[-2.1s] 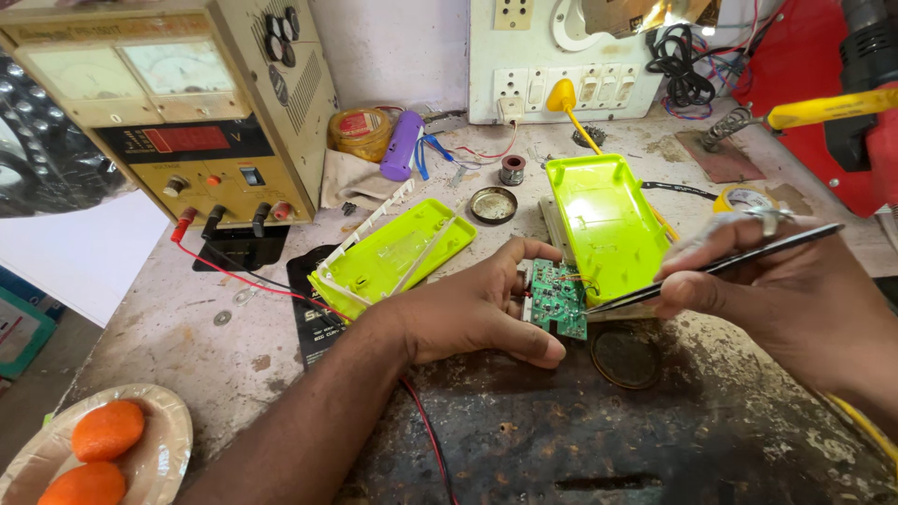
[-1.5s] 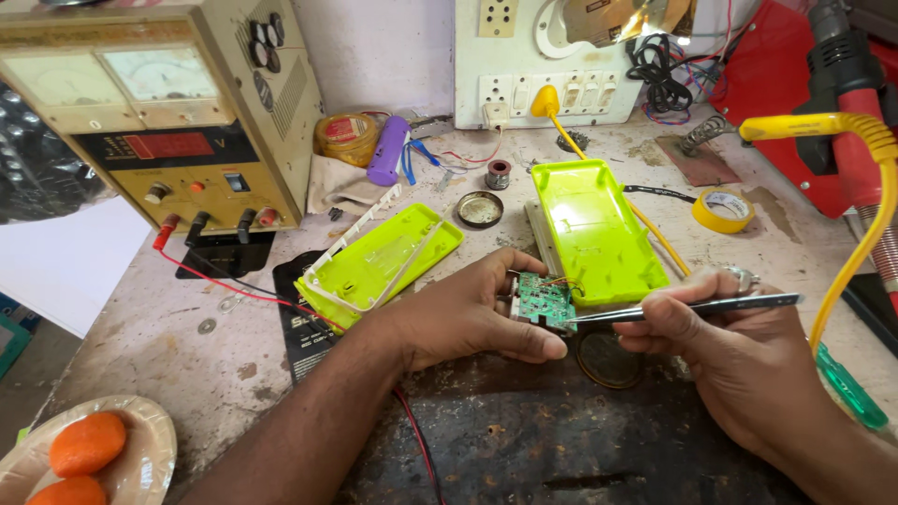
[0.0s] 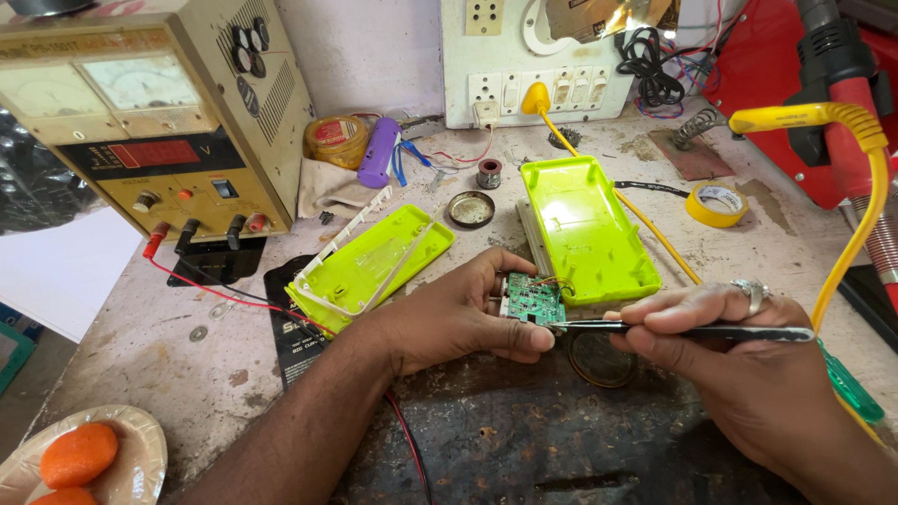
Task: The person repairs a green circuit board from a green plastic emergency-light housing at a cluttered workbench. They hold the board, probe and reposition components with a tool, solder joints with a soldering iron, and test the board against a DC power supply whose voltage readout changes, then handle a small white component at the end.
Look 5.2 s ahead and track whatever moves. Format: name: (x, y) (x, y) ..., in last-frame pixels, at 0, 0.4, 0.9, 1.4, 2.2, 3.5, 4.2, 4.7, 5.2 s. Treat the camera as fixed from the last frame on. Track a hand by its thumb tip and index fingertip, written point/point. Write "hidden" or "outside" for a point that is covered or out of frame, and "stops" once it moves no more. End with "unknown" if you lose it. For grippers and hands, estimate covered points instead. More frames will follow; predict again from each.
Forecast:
green circuit board: (533, 302) (534, 301) (538, 301) (538, 301) (535, 300) (532, 295) (541, 287) stops
metal tweezers: (683, 330) (698, 320) (698, 327) (715, 327) (691, 319) stops
yellow soldering iron: (751, 121) (751, 121) (751, 121) (751, 121) (751, 121) (795, 44) (792, 146) (762, 148) (731, 145)
left hand: (542, 336)/(537, 279) (544, 335)/(537, 279) (546, 334)/(536, 279) (547, 333)/(537, 277) (546, 337)/(540, 280) (509, 281)/(531, 256) (514, 261)/(523, 250) (521, 261)/(533, 249) (522, 256)/(535, 248)
right hand: (657, 340)/(662, 327) (666, 329)/(670, 312) (654, 326)/(667, 320) (670, 324)/(679, 318) (682, 305)/(671, 302) (759, 65)/(784, 58) (827, 117)/(802, 154) (799, 100)/(783, 156) (794, 126)/(750, 153)

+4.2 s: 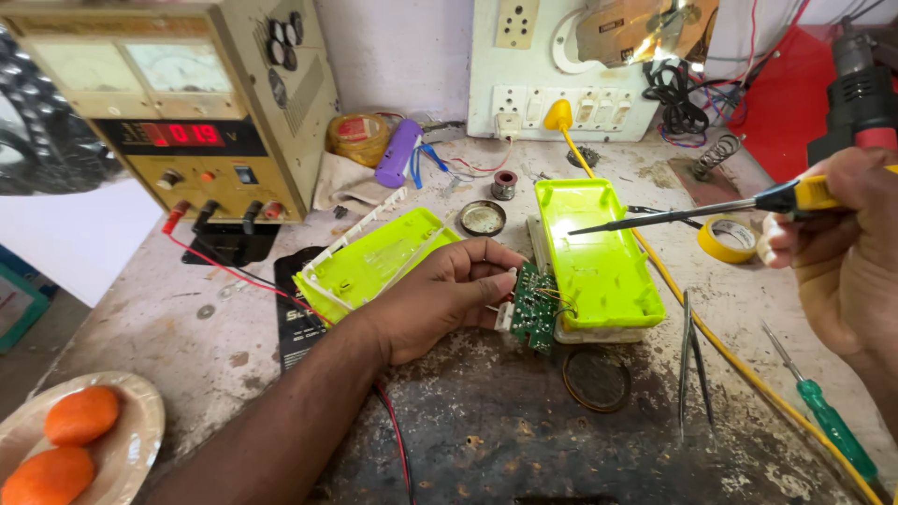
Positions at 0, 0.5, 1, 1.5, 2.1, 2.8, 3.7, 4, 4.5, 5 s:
yellow soldering iron: (800, 196) (768, 194) (738, 186) (735, 194) (707, 200) (704, 205) (707, 200) (733, 203) (763, 139) (712, 171)
right hand: (840, 170)/(812, 204) (813, 149)/(793, 204) (808, 174)/(762, 195) (787, 156)/(759, 203) (755, 164)/(719, 212) (741, 167)/(710, 209) (754, 166)/(745, 187) (791, 188)/(782, 194) (814, 164)/(819, 147) (733, 149)/(722, 168)

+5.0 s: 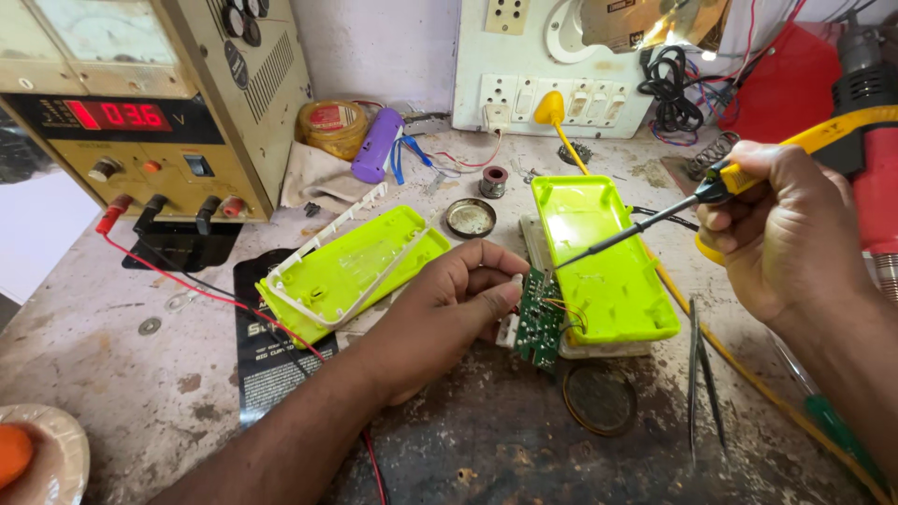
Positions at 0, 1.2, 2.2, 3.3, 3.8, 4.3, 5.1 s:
yellow soldering iron: (737, 177) (708, 191) (711, 195) (732, 194) (723, 200) (719, 202) (716, 205)
right hand: (751, 152)/(737, 173) (718, 168)/(717, 185) (726, 166)/(718, 177) (750, 164)/(744, 170) (740, 169)/(742, 176) (733, 171)/(724, 184) (726, 174)/(723, 194)

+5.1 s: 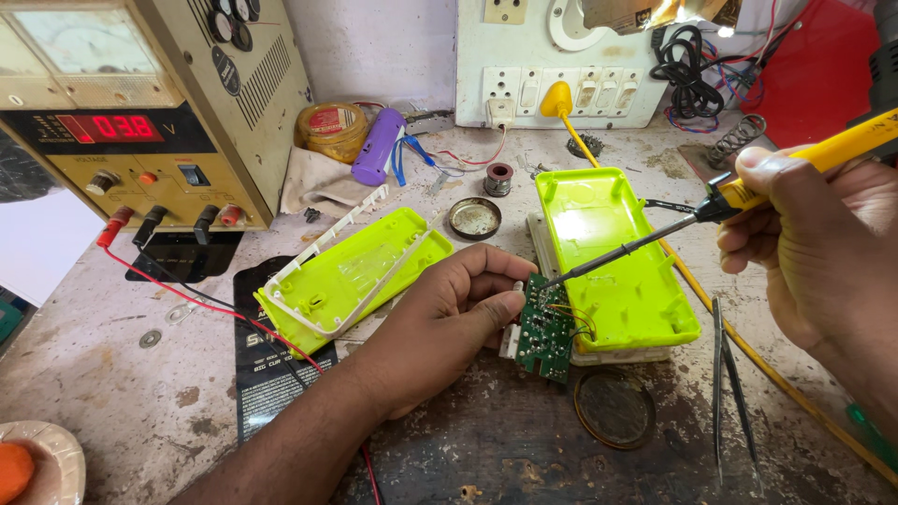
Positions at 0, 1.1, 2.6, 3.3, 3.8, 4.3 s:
left hand: (518, 301)/(532, 279) (520, 300)/(531, 282) (528, 318)/(528, 269) (526, 317)/(526, 265) stops
right hand: (751, 160)/(749, 182) (768, 152)/(758, 173) (760, 156)/(751, 172) stops

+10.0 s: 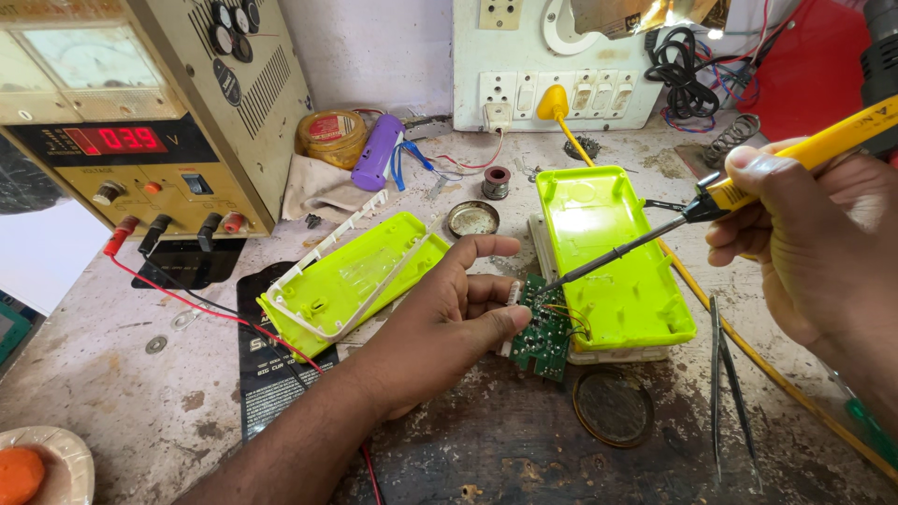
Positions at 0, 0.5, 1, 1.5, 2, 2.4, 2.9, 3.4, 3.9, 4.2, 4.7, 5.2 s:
yellow soldering iron: (727, 195) (741, 189) (728, 193) (731, 193) (723, 193) (735, 189) (723, 191) (725, 188) (726, 190) (725, 189) (729, 189) (842, 218)
left hand: (524, 320)/(520, 253) (524, 319)/(517, 252) (523, 319)/(516, 251) (524, 318)/(516, 251) (523, 320)/(516, 250) (525, 319)/(517, 249) (524, 321)/(517, 248) (526, 321)/(516, 248) (526, 322)/(515, 248) (527, 321)/(517, 249) (528, 320)/(518, 250) (542, 367)/(538, 262)
right hand: (747, 160)/(740, 172) (756, 151)/(750, 166) (746, 158)/(735, 174) (748, 160)/(738, 174) (746, 163)/(740, 168) (760, 162)/(749, 162) (746, 160)/(737, 163) (749, 160)/(735, 165) (752, 160)/(738, 161) (751, 159)/(739, 161) (764, 156)/(752, 165) (851, 204)/(841, 205)

